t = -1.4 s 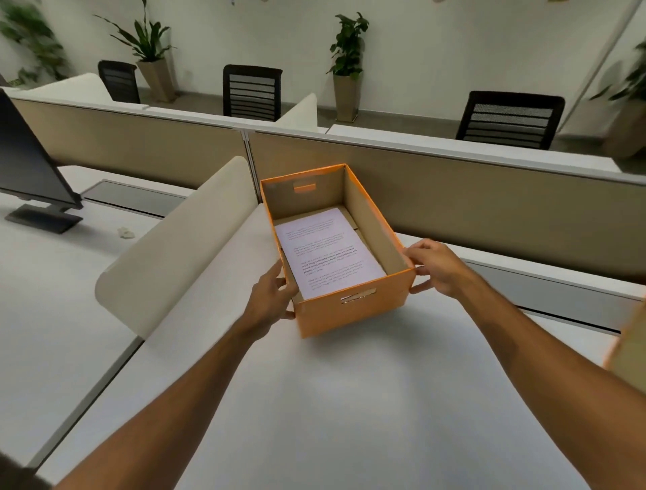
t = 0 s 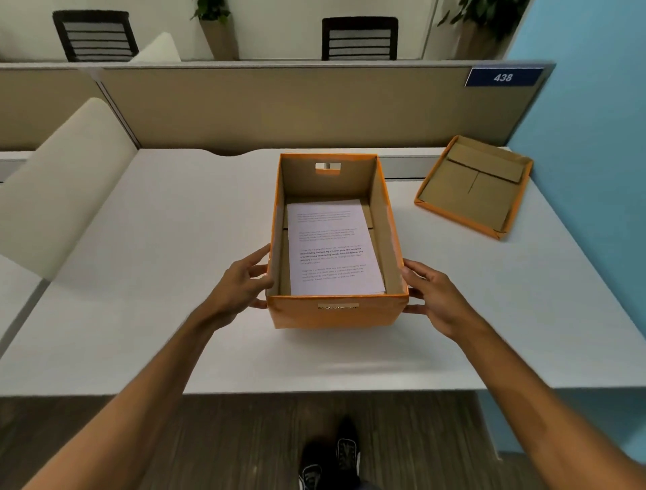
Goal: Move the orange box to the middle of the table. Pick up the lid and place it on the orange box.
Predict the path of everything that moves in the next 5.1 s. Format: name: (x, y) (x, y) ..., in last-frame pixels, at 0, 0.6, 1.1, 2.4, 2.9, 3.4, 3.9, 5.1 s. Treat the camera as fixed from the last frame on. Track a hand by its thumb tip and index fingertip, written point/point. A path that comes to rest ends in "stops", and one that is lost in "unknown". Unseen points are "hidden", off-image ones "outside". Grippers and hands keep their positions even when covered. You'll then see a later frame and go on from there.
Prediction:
orange cardboard box: (335, 242) (337, 262) (324, 250) stops
orange box lid: (474, 186) (474, 186) (474, 186) (460, 198) (455, 201) (448, 183) (428, 165) (411, 139)
left hand: (280, 275)/(273, 242) (281, 291)/(271, 259) (304, 259)/(289, 230) (438, 193)/(424, 179) (434, 191)/(421, 190) (444, 171)/(445, 168) (443, 173)/(436, 164) (396, 208)/(390, 209)
right hand: (402, 268)/(393, 258) (401, 291)/(395, 280) (421, 280)/(419, 274) (499, 219)/(515, 209) (514, 227)/(509, 224) (519, 217)/(517, 208) (492, 197)/(501, 178) (495, 161)/(513, 144)

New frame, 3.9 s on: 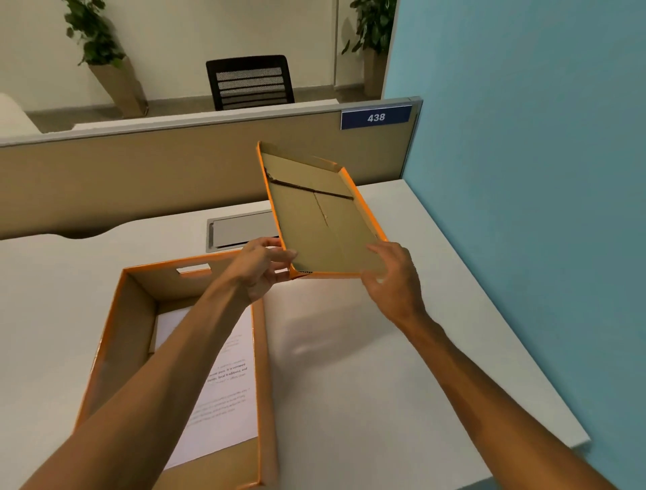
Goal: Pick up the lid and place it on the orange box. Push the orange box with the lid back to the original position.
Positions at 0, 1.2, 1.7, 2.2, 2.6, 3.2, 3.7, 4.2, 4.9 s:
orange box lid: (321, 214) (214, 258) (136, 275) (116, 335) (117, 394) (128, 416) (136, 416) (140, 406) (169, 373)
left hand: (298, 257)/(291, 244) (204, 351)/(219, 333) (128, 369)/(130, 346) (61, 404)/(63, 375) (50, 451)/(59, 428) (57, 474)/(70, 449) (69, 476)/(76, 452) (69, 414)/(87, 404) (108, 309)/(118, 315)
right hand: (362, 272)/(369, 247) (279, 306)/(307, 271) (295, 299)/(304, 274) (246, 344)/(266, 329) (236, 409)/(256, 378) (244, 441)/(258, 407) (251, 437)/(259, 409) (242, 387)/(248, 387) (231, 282)/(239, 286)

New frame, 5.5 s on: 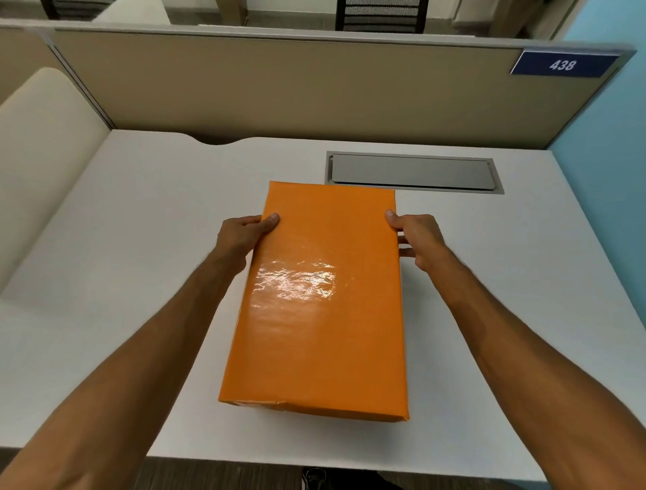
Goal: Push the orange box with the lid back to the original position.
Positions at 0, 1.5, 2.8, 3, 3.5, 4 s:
orange cardboard box: hidden (313, 413) (176, 324) (127, 299) (81, 259) (74, 228)
orange box lid: (323, 291) (319, 291) (162, 211) (122, 190) (87, 169) (83, 148)
left hand: (279, 214)/(270, 218) (261, 312)/(244, 272) (87, 237)/(83, 210) (44, 212)/(44, 187) (23, 186)/(30, 167) (26, 160)/(31, 146)
right hand: (387, 211)/(392, 220) (383, 318)/(399, 287) (225, 223)/(248, 199) (177, 205)/(207, 185) (122, 184)/(159, 170) (117, 160)/(153, 151)

